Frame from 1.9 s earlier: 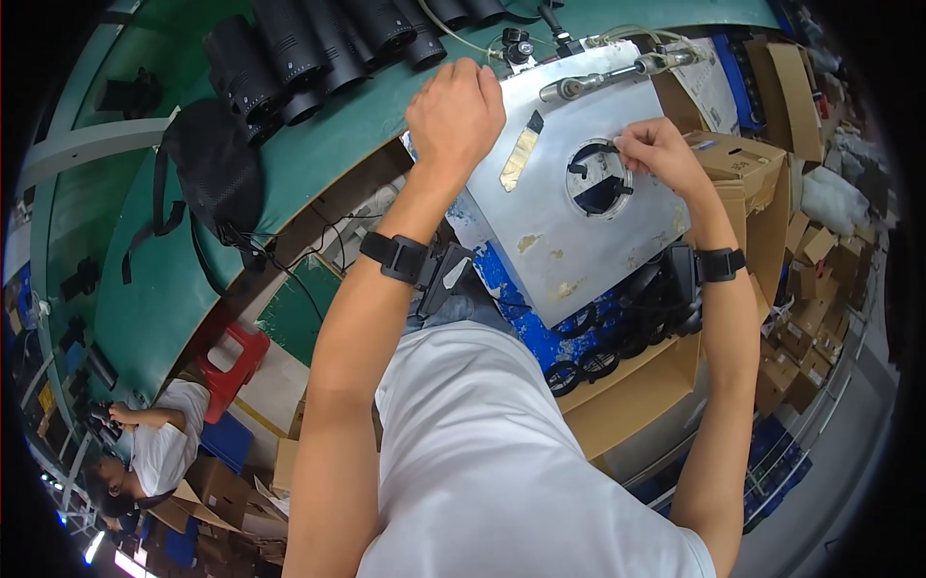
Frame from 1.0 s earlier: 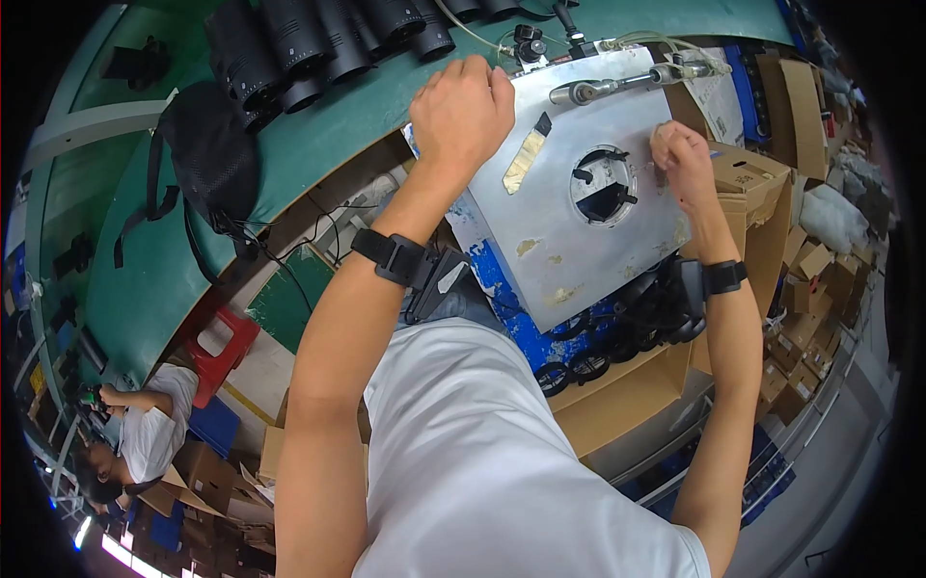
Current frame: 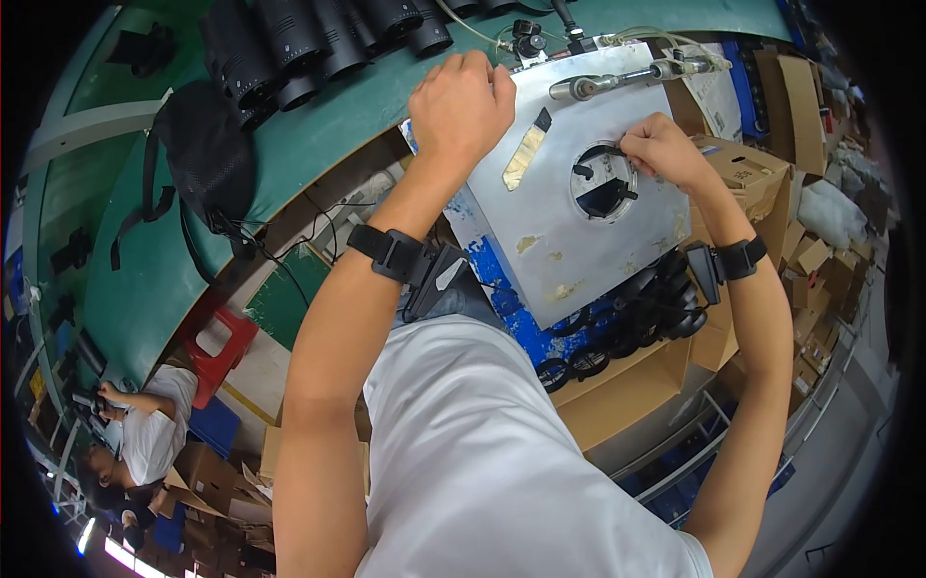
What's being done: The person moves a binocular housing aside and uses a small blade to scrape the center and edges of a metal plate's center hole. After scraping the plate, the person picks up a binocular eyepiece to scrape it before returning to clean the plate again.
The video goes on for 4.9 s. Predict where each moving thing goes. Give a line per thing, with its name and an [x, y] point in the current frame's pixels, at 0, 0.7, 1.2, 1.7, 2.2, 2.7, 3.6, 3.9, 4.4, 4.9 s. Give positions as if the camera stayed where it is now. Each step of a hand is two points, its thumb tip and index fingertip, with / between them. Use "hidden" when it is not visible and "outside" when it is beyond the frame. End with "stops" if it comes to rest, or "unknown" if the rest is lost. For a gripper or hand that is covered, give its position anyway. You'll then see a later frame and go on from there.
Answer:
small blade with tape-wrapped handle: [527, 149] [527, 149] [527, 149] [527, 149] [527, 149] [557, 173] [649, 171] [640, 170] [634, 193] [635, 183]
left hand: [499, 74]/[479, 82] [500, 75]/[480, 82] [496, 75]/[478, 84] [493, 78]/[478, 84] [494, 110]/[490, 88] [478, 120]/[481, 92] [496, 144]/[502, 86] stops
right hand: [626, 148]/[637, 168] [650, 125]/[662, 157] [617, 144]/[632, 159] [698, 197]/[693, 176] [561, 212]/[571, 214] [539, 196]/[549, 191] [639, 199]/[642, 193] [632, 200]/[642, 195] [648, 228]/[655, 207] [651, 214]/[660, 201]

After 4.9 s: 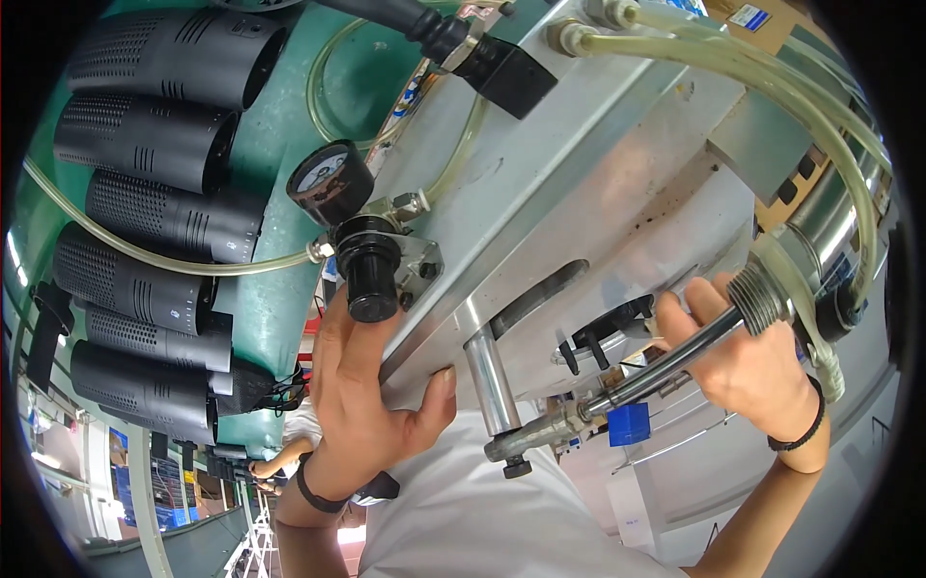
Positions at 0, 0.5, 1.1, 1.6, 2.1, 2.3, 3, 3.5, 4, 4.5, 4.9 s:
small blade with tape-wrapped handle: [651, 327] [662, 325] [647, 310] [650, 313] [650, 317] [649, 320] [648, 326] [641, 323] [655, 324] [665, 343] [647, 320]
right hand: [675, 338]/[692, 318] [676, 348]/[692, 331] [654, 324]/[683, 316] [659, 310]/[695, 320] [691, 349]/[681, 310] [687, 344]/[677, 314] [689, 339]/[672, 310] [680, 330]/[665, 305] [690, 335]/[673, 308] [691, 342]/[684, 320] [682, 325]/[665, 300]

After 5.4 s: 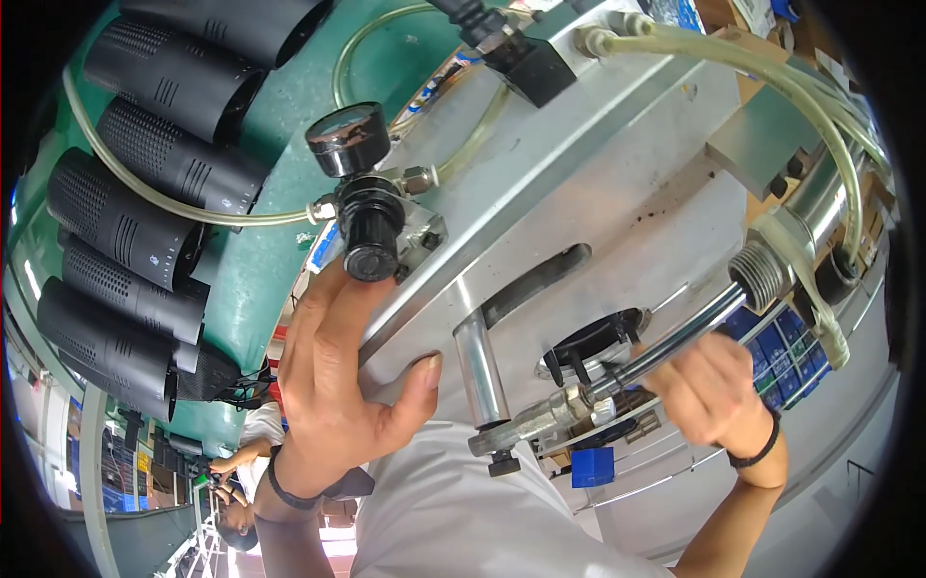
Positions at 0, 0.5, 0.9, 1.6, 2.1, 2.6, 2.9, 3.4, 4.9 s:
small blade with tape-wrapped handle: [637, 367] [635, 355] [640, 351] [636, 352] [629, 344] [632, 339] [636, 338] [632, 335] [645, 336]
right hand: [663, 362]/[655, 343] [661, 362]/[653, 346] [672, 357]/[659, 334] [672, 359]/[657, 331] [661, 351]/[649, 320] [670, 353]/[650, 325] [667, 353]/[655, 329] [668, 349]/[654, 319] [671, 363]/[658, 332]

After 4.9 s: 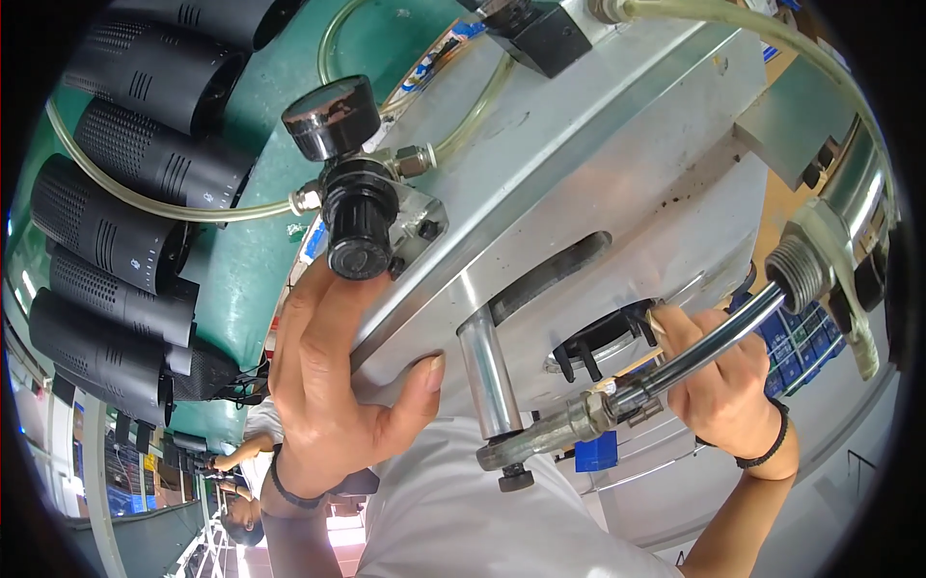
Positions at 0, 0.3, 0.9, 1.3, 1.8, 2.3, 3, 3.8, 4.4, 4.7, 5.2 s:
small blade with tape-wrapped handle: [655, 325] [656, 324] [609, 352] [596, 357] [583, 348] [575, 364] [559, 378] [561, 368] [564, 351] [559, 348] [564, 337]
left hand: [429, 352]/[360, 267] [427, 348]/[362, 267] [365, 328]/[311, 255] [339, 337]/[276, 267] [346, 356]/[262, 274] [350, 369]/[247, 278] [342, 383]/[233, 277] [340, 383]/[215, 278] [338, 375]/[227, 272] [350, 369]/[240, 262] [339, 356]/[242, 253]
right hand: [682, 353]/[670, 321] [679, 342]/[675, 318] [613, 348]/[637, 316] [596, 372]/[620, 343] [584, 374]/[605, 338] [572, 388]/[594, 346] [562, 401]/[577, 362] [561, 391]/[582, 349] [567, 384]/[587, 340] [563, 379]/[580, 337] [563, 374]/[582, 333]

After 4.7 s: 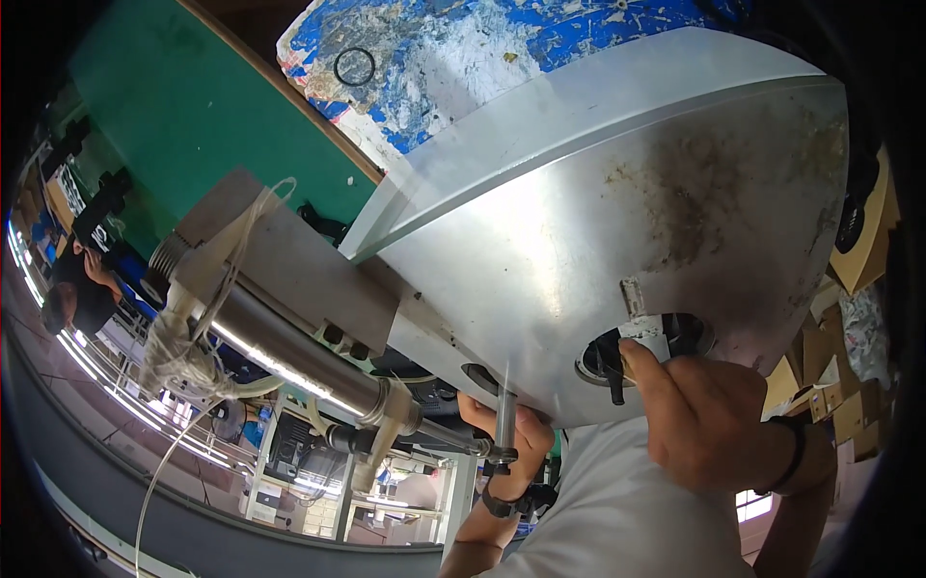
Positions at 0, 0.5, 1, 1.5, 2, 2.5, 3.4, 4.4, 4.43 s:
small blade with tape-wrapped handle: [627, 366] [627, 355] [616, 343] [615, 333] [638, 317] [629, 339] hidden [701, 243] [705, 236]
left hand: [520, 409]/[462, 378] [511, 405]/[461, 374] [503, 391]/[460, 363] [505, 386]/[452, 361] [511, 384]/[470, 359] [514, 388]/[462, 362] [512, 375]/[482, 352] [580, 304]/[587, 269] [587, 299]/[587, 268]
right hand: [665, 384]/[643, 349] [659, 380]/[642, 345] [653, 367]/[633, 336] [640, 367]/[637, 343] [662, 342]/[650, 328] [660, 360]/[642, 328] [648, 347]/[632, 323] [695, 254]/[685, 231] [701, 245]/[691, 222]

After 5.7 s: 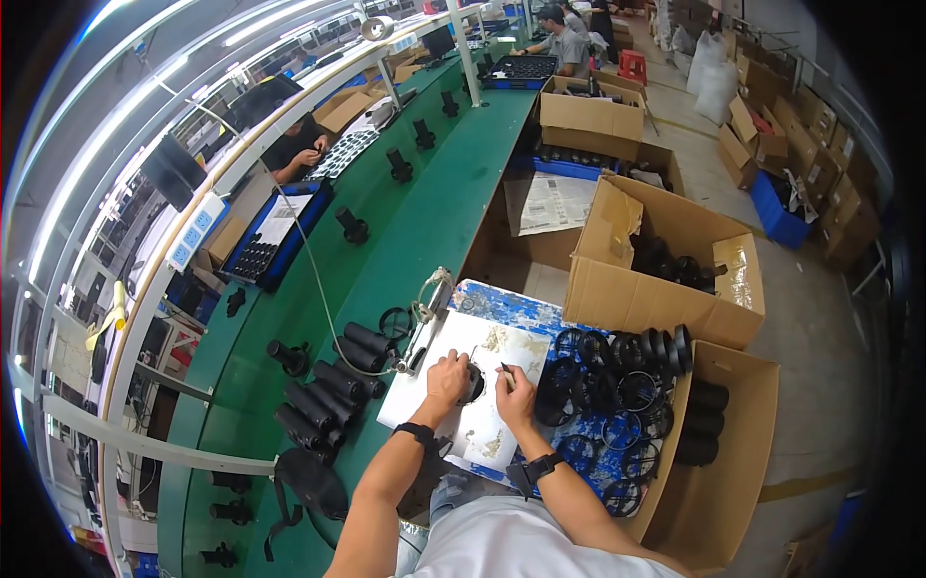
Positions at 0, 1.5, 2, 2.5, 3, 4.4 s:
left hand: [464, 370]/[461, 366] [466, 371]/[467, 365] [463, 369]/[458, 369] [467, 370]/[463, 370] [461, 370]/[459, 369] [444, 382]/[442, 379]

